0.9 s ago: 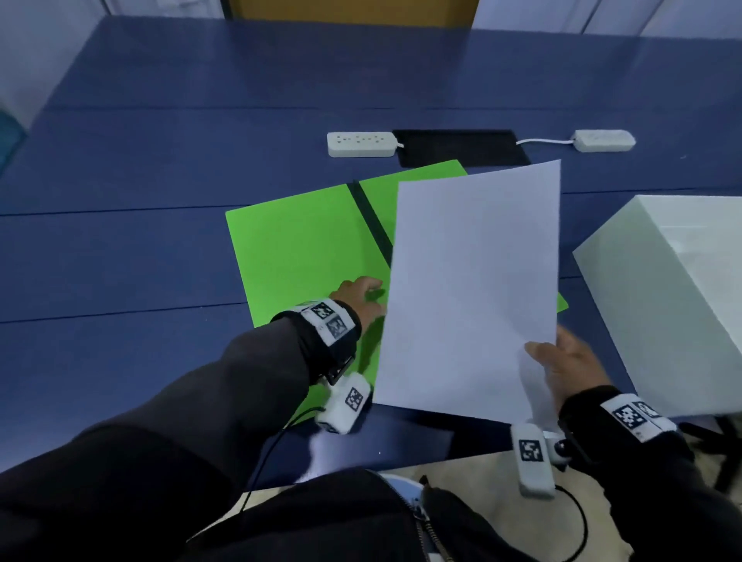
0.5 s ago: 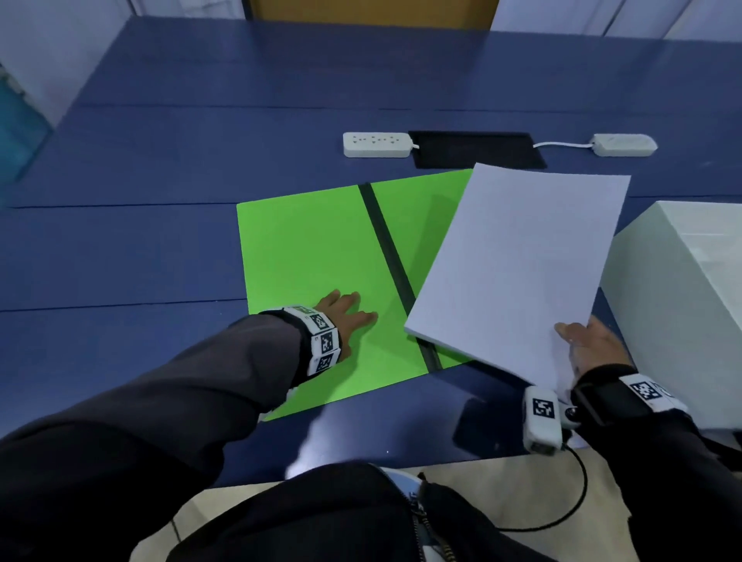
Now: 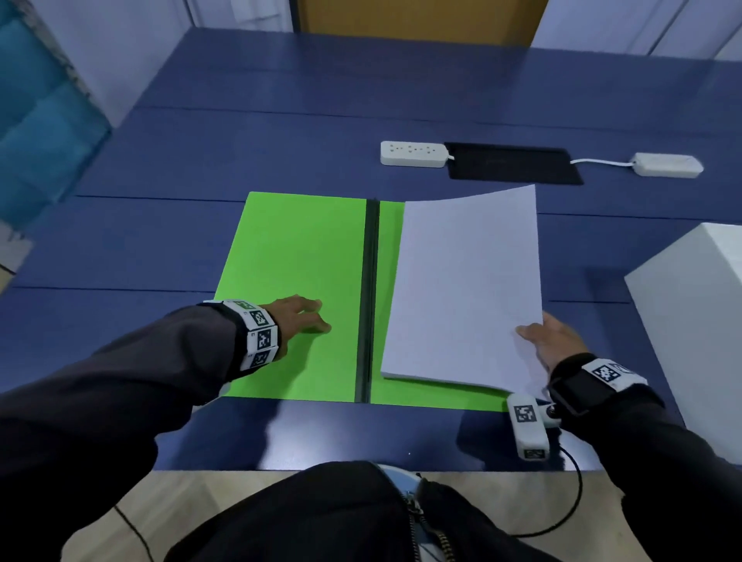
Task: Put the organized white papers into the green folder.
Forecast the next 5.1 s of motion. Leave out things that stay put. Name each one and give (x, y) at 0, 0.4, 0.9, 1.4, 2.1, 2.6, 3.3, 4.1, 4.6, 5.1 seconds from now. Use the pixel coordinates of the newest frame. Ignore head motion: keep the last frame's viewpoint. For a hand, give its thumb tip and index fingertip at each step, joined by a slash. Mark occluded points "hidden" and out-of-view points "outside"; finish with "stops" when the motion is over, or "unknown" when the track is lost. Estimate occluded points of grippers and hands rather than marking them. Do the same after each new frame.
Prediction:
stack of white papers: (466, 289) (433, 294) (405, 286) (397, 283) (394, 283) (393, 284) (393, 284) hidden hidden hidden
green folder with black spine: (368, 295) (318, 274) (318, 274) (318, 274) (318, 274) (304, 289) (271, 293) (372, 299) (394, 288) (387, 282)
left hand: (279, 344)/(329, 321) (362, 333)/(361, 293) (340, 329)/(342, 286) (333, 328)/(335, 285) (315, 315)/(308, 268) (224, 313)/(164, 295) (116, 301)/(146, 285) (352, 346)/(348, 323) (338, 305)/(316, 295) (349, 327)/(332, 314)
right hand: (518, 329)/(512, 317) (486, 325)/(478, 313) (456, 317)/(448, 307) (460, 314)/(457, 307) (453, 325)/(461, 319) (436, 341)/(440, 324) (432, 339)/(439, 317) (515, 297)/(492, 317) (473, 327)/(473, 326) (476, 331)/(476, 328)

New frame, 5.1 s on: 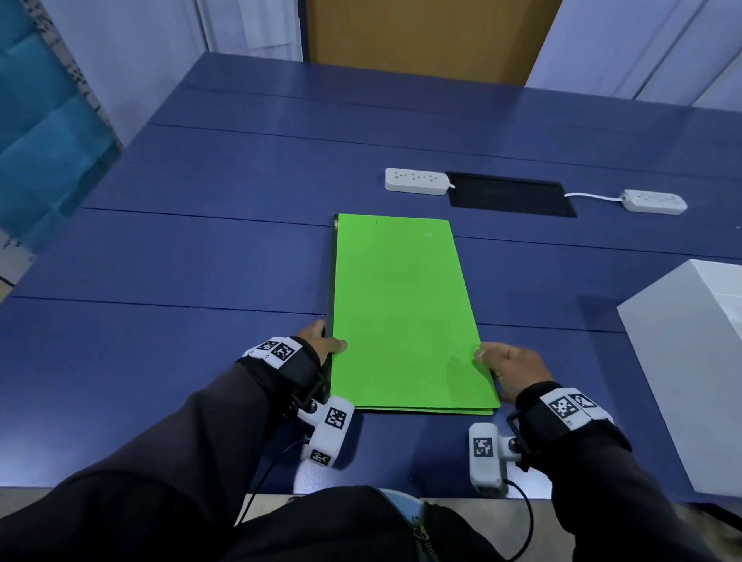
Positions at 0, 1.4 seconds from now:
green folder with black spine: (405, 309) (271, 240)
left hand: (352, 348)/(334, 334) (204, 275)/(190, 268)
right hand: (476, 356)/(476, 352) (311, 279)/(330, 276)

